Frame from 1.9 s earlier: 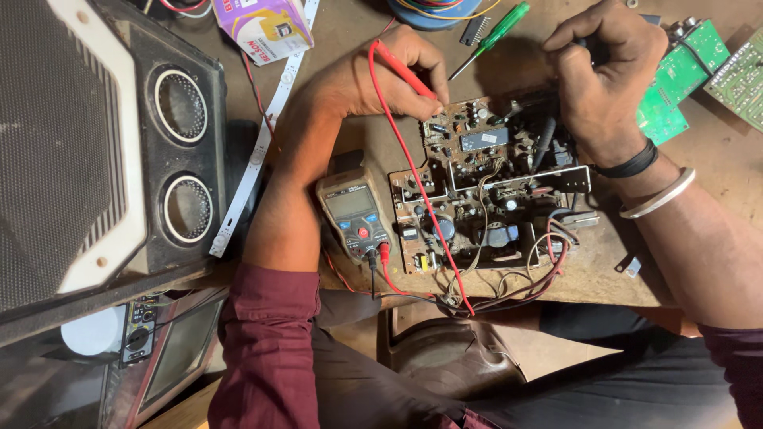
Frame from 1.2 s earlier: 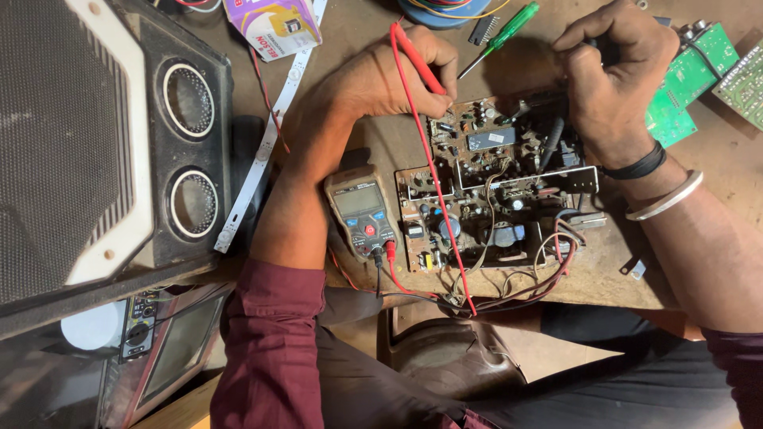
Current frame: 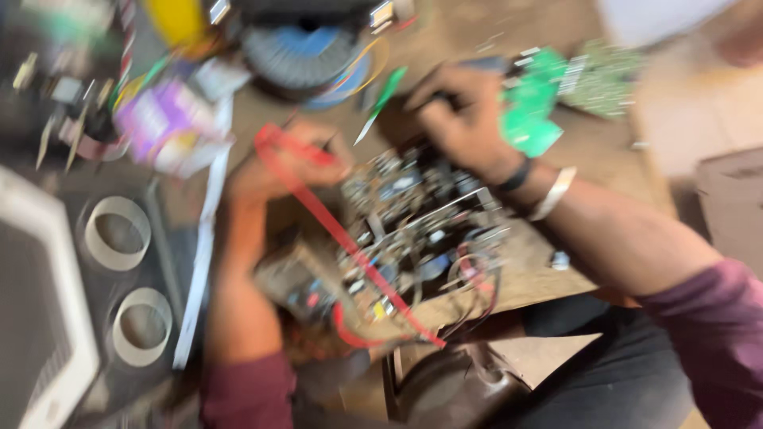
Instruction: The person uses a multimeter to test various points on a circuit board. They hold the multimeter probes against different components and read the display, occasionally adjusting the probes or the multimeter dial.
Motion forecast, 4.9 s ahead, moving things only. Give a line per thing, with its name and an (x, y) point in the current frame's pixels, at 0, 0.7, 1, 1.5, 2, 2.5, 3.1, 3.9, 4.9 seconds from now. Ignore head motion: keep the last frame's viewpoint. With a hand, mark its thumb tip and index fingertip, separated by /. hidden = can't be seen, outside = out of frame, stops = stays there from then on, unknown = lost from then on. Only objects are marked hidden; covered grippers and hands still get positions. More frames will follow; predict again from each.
red multimeter probe: (305, 150) (308, 146) (304, 145) (293, 155) (288, 155) (288, 154) (291, 156) (286, 154) (290, 164)
left hand: (342, 172)/(338, 167) (347, 172)/(344, 168) (345, 171)/(343, 166) (332, 181)/(325, 169) (326, 183)/(318, 175) (325, 181)/(320, 173) (327, 181)/(323, 171) (325, 176)/(323, 166) (320, 186)/(330, 168)
right hand: (431, 104)/(417, 104) (429, 111)/(423, 106) (425, 105)/(417, 103) (411, 104)/(400, 111) (409, 104)/(402, 110) (413, 104)/(400, 107) (411, 105)/(402, 110) (410, 103)/(400, 107) (408, 101)/(396, 107)

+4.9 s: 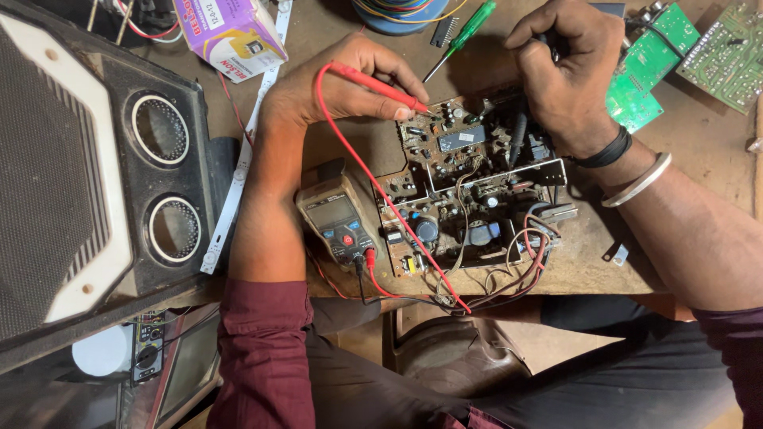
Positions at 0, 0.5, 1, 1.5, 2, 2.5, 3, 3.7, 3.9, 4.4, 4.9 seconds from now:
red multimeter probe: (379, 87) (382, 84) (382, 76) (383, 76) (393, 67) (394, 70) (394, 76) (394, 74) (398, 74) (408, 77) (396, 91)
left hand: (406, 121)/(421, 103) (400, 117)/(413, 107) (403, 114)/(413, 104) (405, 114)/(415, 106) (413, 108)/(417, 101) (415, 109)/(420, 103) (419, 113)/(422, 105) (419, 115)/(424, 107) (422, 117)/(428, 108) (425, 122)/(430, 108) (417, 127)/(434, 115)

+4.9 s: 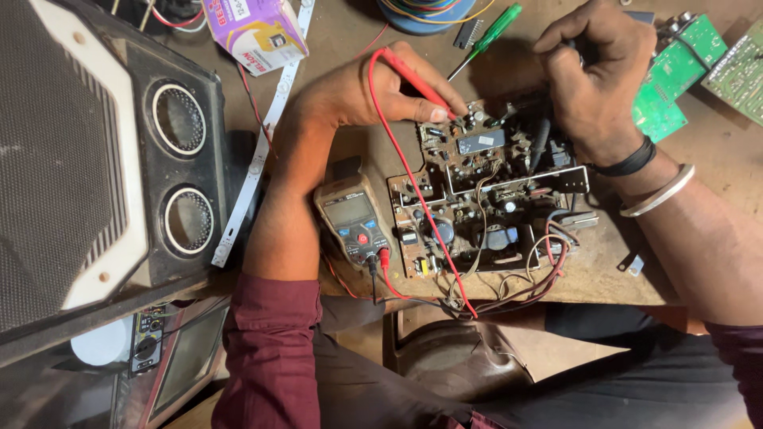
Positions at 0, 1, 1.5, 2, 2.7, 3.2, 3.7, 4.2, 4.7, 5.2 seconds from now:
red multimeter probe: (421, 85) (417, 76) (424, 85) (408, 79) (407, 78) (408, 74) (409, 75) (414, 73) stops
left hand: (441, 122)/(458, 111) (442, 115)/(457, 106) (443, 123)/(456, 111) (437, 116)/(445, 106) (436, 108)/(442, 101) (442, 103)/(448, 95) (437, 102)/(445, 97) (444, 104)/(450, 97) stops
right hand: (564, 45)/(549, 51) (569, 44)/(551, 47) (569, 44)/(545, 46) (564, 35)/(547, 46) (567, 43)/(547, 46) (565, 46)/(547, 52) (567, 48)/(545, 52) (564, 43)/(543, 48) (561, 43)/(541, 48) (585, 42)/(558, 50)

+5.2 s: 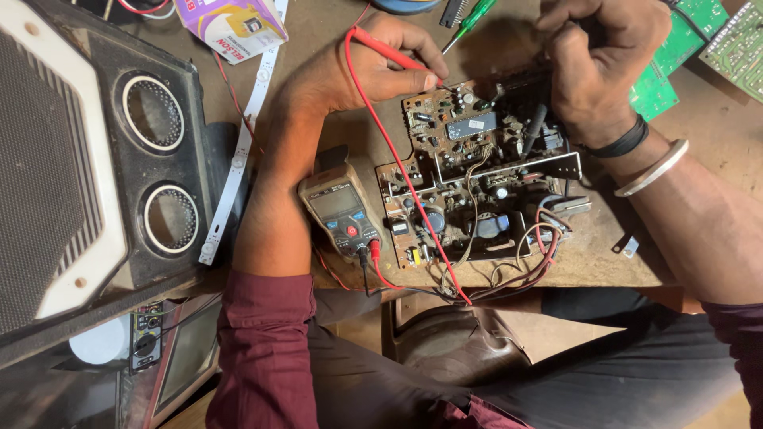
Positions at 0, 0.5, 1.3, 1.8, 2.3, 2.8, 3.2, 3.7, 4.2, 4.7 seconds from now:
red multimeter probe: (397, 57) (394, 61) (395, 59) (394, 58) (392, 55) (392, 75) (402, 78) (408, 79) (408, 80) (401, 83)
left hand: (430, 85)/(438, 77) (429, 92)/(437, 82) (432, 89)/(439, 79) (430, 89)/(438, 83) (428, 87)/(433, 81) (421, 116)/(434, 108) (428, 119)/(442, 109) (434, 116)/(448, 105) (435, 119)/(449, 108) (424, 126)/(441, 117)

